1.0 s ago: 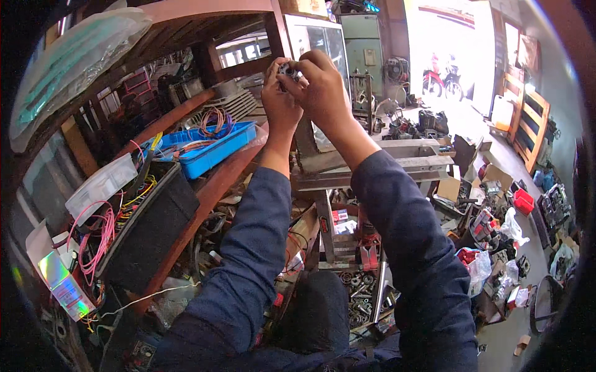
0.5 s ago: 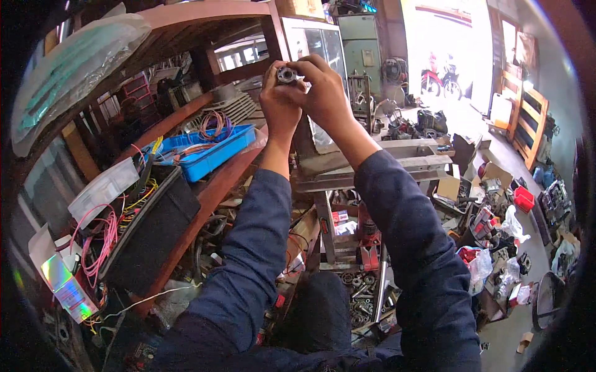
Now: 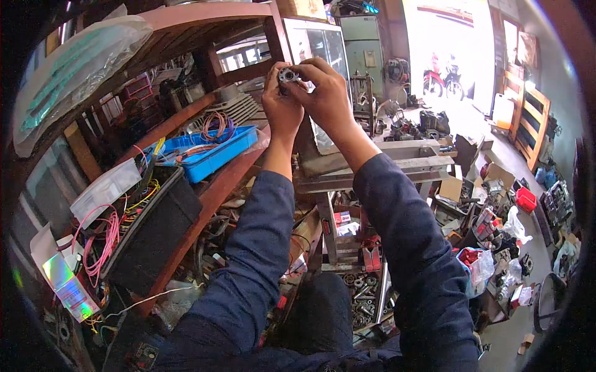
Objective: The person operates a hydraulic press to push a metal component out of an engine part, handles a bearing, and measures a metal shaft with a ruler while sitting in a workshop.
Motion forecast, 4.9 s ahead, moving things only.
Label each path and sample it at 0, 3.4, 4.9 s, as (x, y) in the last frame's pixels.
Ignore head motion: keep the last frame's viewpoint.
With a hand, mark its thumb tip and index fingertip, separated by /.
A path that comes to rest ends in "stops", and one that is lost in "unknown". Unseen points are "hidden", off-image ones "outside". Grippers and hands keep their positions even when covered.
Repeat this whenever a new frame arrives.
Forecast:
right hand: (289, 83)/(294, 69) outside (337, 165)/(343, 150)

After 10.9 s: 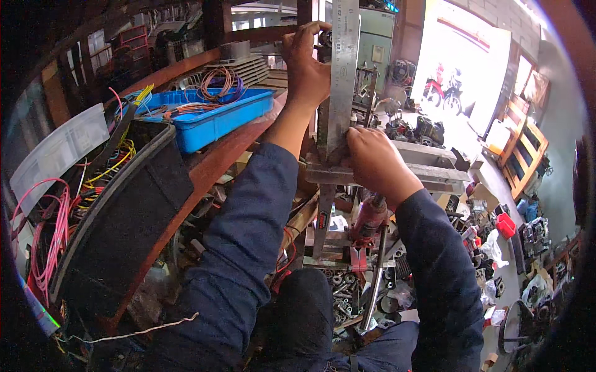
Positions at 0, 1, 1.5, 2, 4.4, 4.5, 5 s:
steel try square ruler: (342, 80) (343, 78) (354, 78) (356, 79) hidden (359, 111) (352, 78)
left hand: (350, 57)/(328, 28) (347, 56)/(329, 30) (338, 55)/(329, 32) (341, 55)/(331, 33) unknown
right hand: (352, 158)/(354, 142) (354, 158)/(354, 142) (355, 160)/(362, 142) (358, 161)/(365, 143) (355, 160)/(359, 154) (359, 160)/(364, 150) (359, 159)/(365, 145)

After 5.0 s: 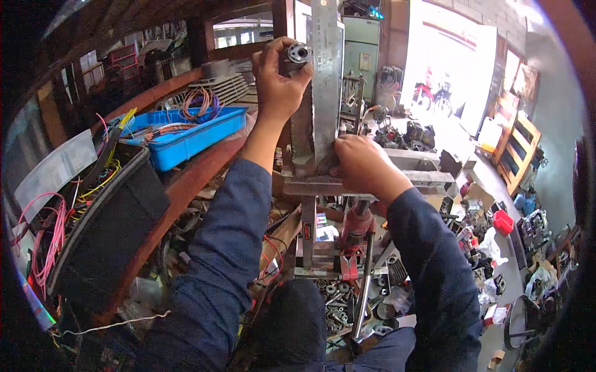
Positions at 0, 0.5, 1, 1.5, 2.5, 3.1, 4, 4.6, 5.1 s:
left hand: (310, 68)/(296, 46) (310, 70)/(297, 48) (312, 71)/(298, 47) (315, 70)/(301, 48) (313, 66)/(300, 45) (314, 67)/(300, 45) (313, 67)/(301, 45) (321, 69)/(297, 41) (322, 70)/(297, 42)

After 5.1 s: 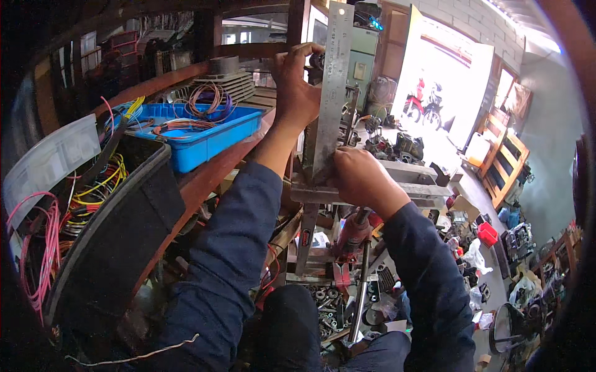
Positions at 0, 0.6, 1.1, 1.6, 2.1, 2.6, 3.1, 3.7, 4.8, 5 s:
left hand: (340, 79)/(321, 49) (338, 79)/(322, 50) (336, 79)/(321, 51) (334, 79)/(321, 52) (330, 78)/(320, 55) (332, 77)/(320, 55) (327, 76)/(317, 54) stops

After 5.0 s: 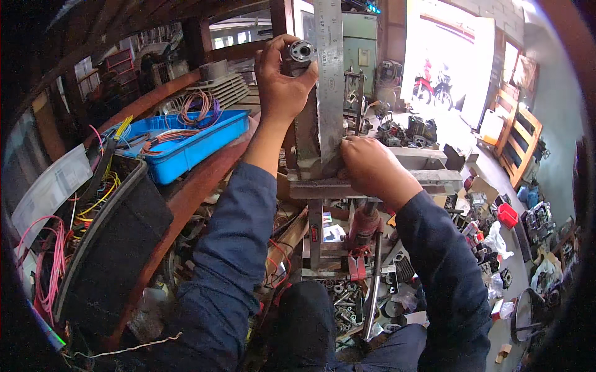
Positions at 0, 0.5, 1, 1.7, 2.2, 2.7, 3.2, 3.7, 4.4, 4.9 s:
steel try square ruler: (330, 90) (331, 90) (349, 90) (368, 155) (366, 148) stops
right hand: (350, 169)/(350, 156) (356, 169)/(352, 156) (360, 170)/(359, 140) (372, 181)/(388, 164) (315, 63)/(305, 37) (310, 57)/(302, 40) (310, 57)/(298, 39) stops

